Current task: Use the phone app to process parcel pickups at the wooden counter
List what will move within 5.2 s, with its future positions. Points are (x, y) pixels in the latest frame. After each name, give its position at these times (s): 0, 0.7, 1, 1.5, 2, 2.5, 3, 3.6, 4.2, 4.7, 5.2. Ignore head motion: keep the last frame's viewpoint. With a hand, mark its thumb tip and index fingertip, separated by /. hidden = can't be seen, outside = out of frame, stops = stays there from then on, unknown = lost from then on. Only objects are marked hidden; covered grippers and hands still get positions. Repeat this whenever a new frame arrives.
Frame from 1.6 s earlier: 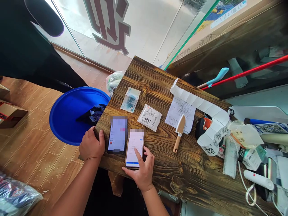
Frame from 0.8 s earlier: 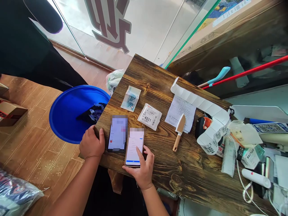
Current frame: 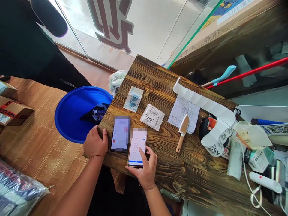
right hand: (128, 163)/(140, 148) (128, 164)/(139, 148) (128, 164)/(138, 149) (129, 165)/(136, 149) (130, 164)/(137, 149) (132, 164)/(137, 150) (132, 164)/(137, 150) (134, 164)/(139, 150) stops

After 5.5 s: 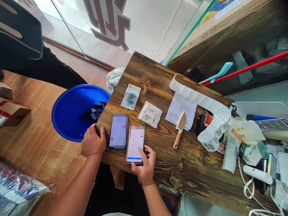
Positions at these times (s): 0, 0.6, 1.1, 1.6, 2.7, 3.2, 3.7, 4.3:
right hand: (133, 160)/(138, 147) (134, 159)/(141, 146) (137, 157)/(144, 145) (138, 157)/(143, 145) (145, 150)/(144, 142) (144, 148)/(144, 142) (137, 157)/(145, 142) (135, 151)/(140, 137)

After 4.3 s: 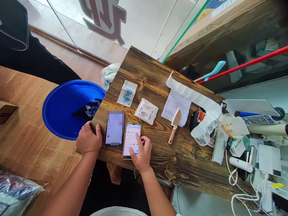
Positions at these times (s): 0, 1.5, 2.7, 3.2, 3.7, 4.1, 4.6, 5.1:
left hand: (97, 124)/(90, 122) (98, 162)/(112, 141) unknown
right hand: (131, 147)/(136, 133) (122, 163)/(139, 144) unknown

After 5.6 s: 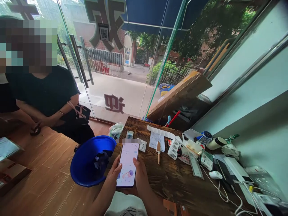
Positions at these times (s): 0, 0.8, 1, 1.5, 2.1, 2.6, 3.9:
left hand: (122, 161)/(118, 153) (123, 167)/(117, 154) (121, 169)/(119, 153) (120, 168)/(120, 153) (120, 168)/(119, 152) (121, 168)/(118, 153) (121, 172)/(120, 154)
right hand: (134, 158)/(129, 157) (127, 172)/(127, 155) (126, 175)/(126, 155) (129, 175)/(126, 156) (130, 175)/(127, 154) (126, 178)/(126, 156) (129, 174)/(128, 154)

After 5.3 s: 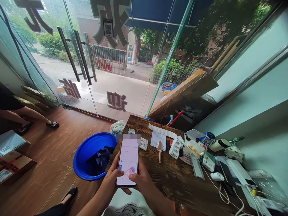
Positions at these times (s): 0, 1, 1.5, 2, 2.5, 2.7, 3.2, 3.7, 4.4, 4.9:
smartphone with bright white screen and tan case: (128, 161) (127, 168) (127, 169) (127, 169) (127, 168) (129, 168) (128, 166) (130, 167) (128, 166) (127, 168)
left hand: (125, 171)/(121, 152) (118, 180)/(116, 156) (118, 181)/(117, 158) (118, 180)/(117, 158) (119, 177)/(119, 155) (121, 177)/(120, 156) (121, 175)/(121, 155) (124, 176)/(122, 157) (122, 175)/(122, 157) (119, 174)/(121, 157)
right hand: (129, 176)/(129, 153) (128, 183)/(130, 157) (126, 186)/(129, 157) (135, 169)/(129, 157) (134, 167)/(128, 159) (133, 160)/(129, 160) (132, 169)/(130, 156) (134, 158)/(129, 159) (133, 165)/(130, 157) (128, 177)/(127, 159)

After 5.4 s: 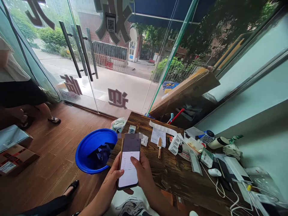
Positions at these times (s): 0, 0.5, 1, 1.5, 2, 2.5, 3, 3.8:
left hand: (123, 169)/(122, 150) (125, 169)/(124, 151) (124, 169)/(123, 151) (125, 170)/(121, 151) (123, 162)/(124, 150) (122, 162)/(124, 150) (122, 166)/(123, 152) (120, 162)/(121, 150)
right hand: (132, 157)/(130, 153) (129, 158)/(131, 152) (133, 158)/(130, 151) (131, 172)/(129, 151) (131, 171)/(130, 151) (131, 168)/(130, 149) (139, 151)/(132, 152) (132, 180)/(128, 152)

